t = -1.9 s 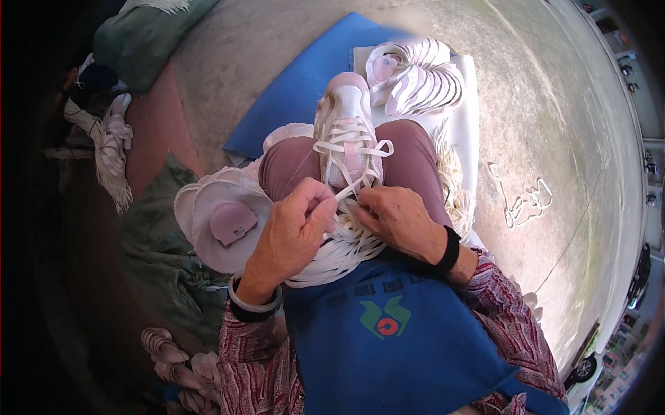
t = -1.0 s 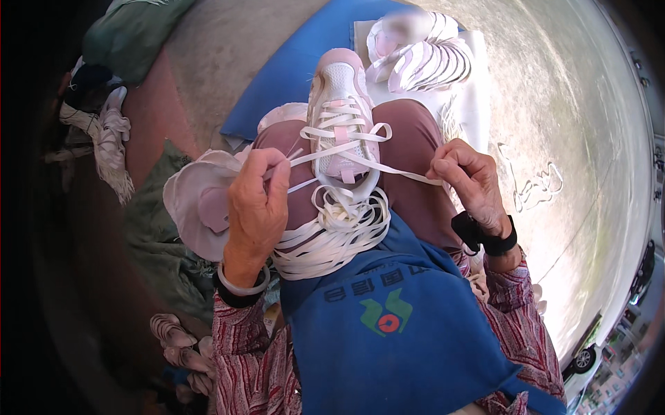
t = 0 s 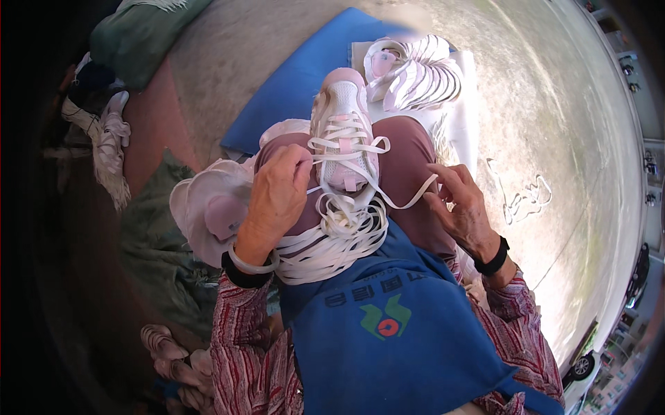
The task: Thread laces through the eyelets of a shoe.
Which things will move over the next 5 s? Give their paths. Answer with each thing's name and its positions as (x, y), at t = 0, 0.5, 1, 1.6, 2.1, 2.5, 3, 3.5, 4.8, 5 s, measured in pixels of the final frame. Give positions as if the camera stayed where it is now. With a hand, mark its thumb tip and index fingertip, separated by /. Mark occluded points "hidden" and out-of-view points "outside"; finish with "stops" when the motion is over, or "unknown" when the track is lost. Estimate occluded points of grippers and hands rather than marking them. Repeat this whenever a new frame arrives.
left hand: (308, 163)/(305, 161) (308, 146)/(303, 146) (310, 150)/(306, 148) (310, 150)/(306, 148) (310, 177)/(311, 173) (306, 166)/(305, 161) stops
right hand: (434, 196)/(428, 173) (387, 183)/(386, 163) (402, 203)/(403, 197) (414, 169)/(407, 165) (417, 213)/(404, 205) (405, 202)/(401, 195) (406, 189)/(405, 185) (400, 179)/(397, 173) (387, 162)/(383, 155) (388, 162)/(385, 156)

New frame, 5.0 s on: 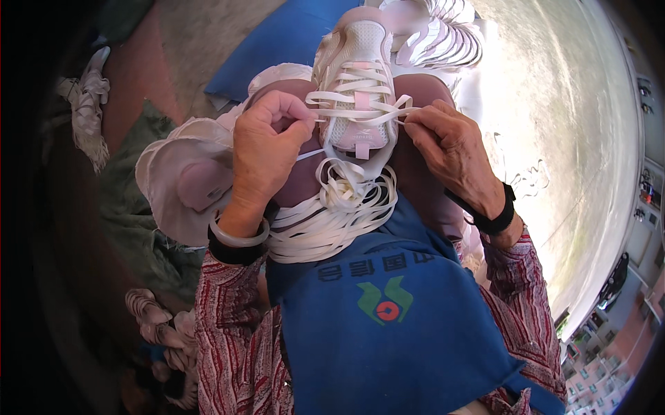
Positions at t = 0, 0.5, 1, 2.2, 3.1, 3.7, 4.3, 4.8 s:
left hand: (312, 119)/(309, 116) (314, 117)/(310, 116) (314, 123)/(313, 122) (324, 166)/(317, 159) (328, 120)/(317, 132) (323, 119)/(322, 116) (322, 119)/(337, 87) (328, 117)/(342, 80)
right hand: (411, 129)/(407, 121) (413, 127)/(413, 127) (405, 126)/(407, 124) (414, 129)/(413, 127) (408, 133)/(411, 131) (384, 115)/(372, 75) (403, 144)/(397, 116) (401, 138)/(395, 93)

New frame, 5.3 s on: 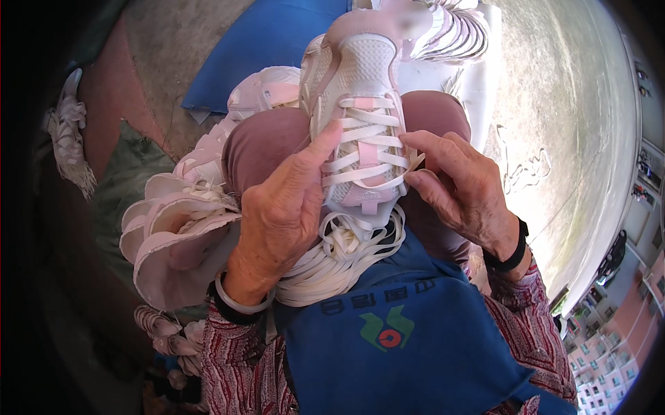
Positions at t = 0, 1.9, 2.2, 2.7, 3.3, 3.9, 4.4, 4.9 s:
white and pink shoe upper: (359, 116) (361, 125) (361, 125) (364, 131) (385, 89) (403, 68) (383, 144) (406, 143)
white flat shoelace: (366, 164) (368, 157) (370, 154) (377, 169) (374, 132) (352, 136) (377, 161) (395, 169)
left hand: (321, 169)/(340, 127) (339, 185)/(332, 169) (352, 200)/(344, 194) (332, 257)/(321, 255) (340, 181)/(342, 161) (337, 183)/(326, 175) (191, 240)/(196, 212) (196, 186)/(208, 157)
right hand: (414, 179)/(404, 139) (421, 170)/(420, 153) (411, 172)/(410, 150) (425, 209)/(424, 201) (426, 146)/(427, 138) (384, 105)/(383, 109) (463, 71)/(463, 86) (471, 217)/(463, 203)

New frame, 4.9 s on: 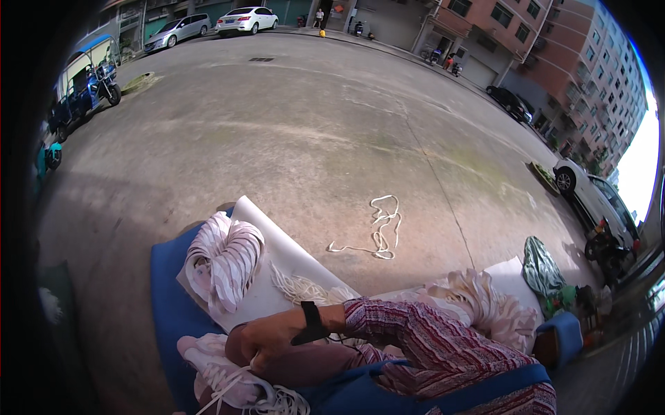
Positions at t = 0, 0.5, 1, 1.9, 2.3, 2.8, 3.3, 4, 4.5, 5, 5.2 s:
white and pink shoe upper: (223, 370) (214, 370) (210, 367) (218, 375) stops
white flat shoelace: (231, 380) (228, 393) (223, 383) (220, 375) (221, 374) (221, 373) (221, 372) (218, 369) (220, 376) (221, 371) (221, 369)
left hand: outside outside (237, 414)/(244, 412) (222, 394)/(213, 389) (228, 392)/(222, 392) (232, 394)/(225, 391) (228, 390)/(225, 391) (231, 392)/(221, 389) (232, 383)/(225, 382) stops
right hand: (260, 368)/(263, 363) (247, 386)/(232, 376) (225, 380)/(230, 375) (237, 368)/(235, 364) (234, 362)/(231, 359) (228, 362)/(223, 350) (232, 362)/(226, 357) (226, 357)/(222, 353) (223, 378)/(220, 376) (234, 364)/(222, 362) (236, 356)/(226, 354)

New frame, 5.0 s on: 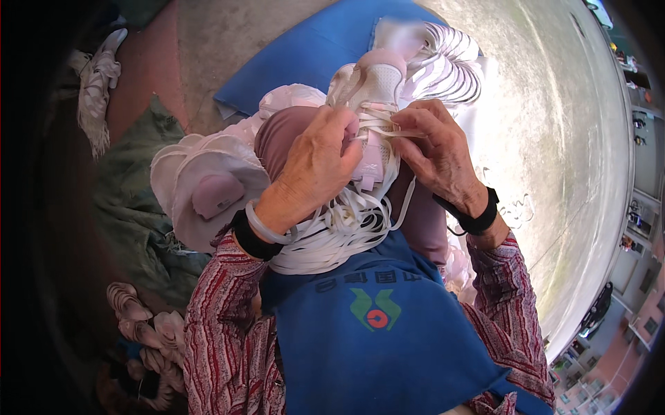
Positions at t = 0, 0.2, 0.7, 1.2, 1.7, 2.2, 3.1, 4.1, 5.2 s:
white flat shoelace: (376, 124) (377, 124) (369, 128) (363, 130) (354, 124) (346, 134) (366, 122) (384, 129) (355, 137)
left hand: (354, 142)/(348, 130) (351, 141)/(351, 132) (346, 147)/(341, 131) (352, 127)/(329, 143) (301, 64)/(298, 67) (155, 14)/(146, 26) (353, 155)/(348, 137) (348, 143)/(352, 134) (63, 132)/(58, 180)
right hand: (400, 140)/(398, 124) (413, 139)/(411, 125) (399, 163)/(399, 151) (391, 158)/(389, 142) (389, 150)/(389, 133) (389, 154)/(391, 146) (383, 148)/(385, 137) (465, 172)/(458, 167) (382, 139)/(389, 132)

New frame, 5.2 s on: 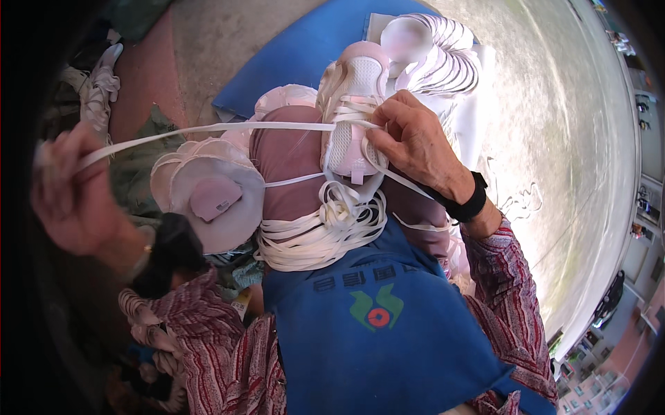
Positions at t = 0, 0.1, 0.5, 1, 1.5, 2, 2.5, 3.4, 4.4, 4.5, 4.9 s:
white and pink shoe upper: (355, 112) (358, 110) (355, 112) (359, 109) (363, 111) (359, 112) (359, 113) (360, 114) (366, 129) (358, 115) (356, 111)
white flat shoelace: (335, 127) (338, 124) (355, 114) (367, 107) (383, 109) (394, 125) (392, 124) (354, 112) (371, 87) (361, 97) (354, 124)
right hand: (372, 131)/(379, 123) (372, 128)/(379, 122) (395, 119)/(397, 110) (413, 99)/(409, 88) (461, 89)/(438, 95) (488, 135)/(497, 136) (563, 125)/(535, 127) (382, 119)/(384, 112) (386, 119)/(388, 119) (385, 118)/(386, 119) (385, 119)/(383, 113)

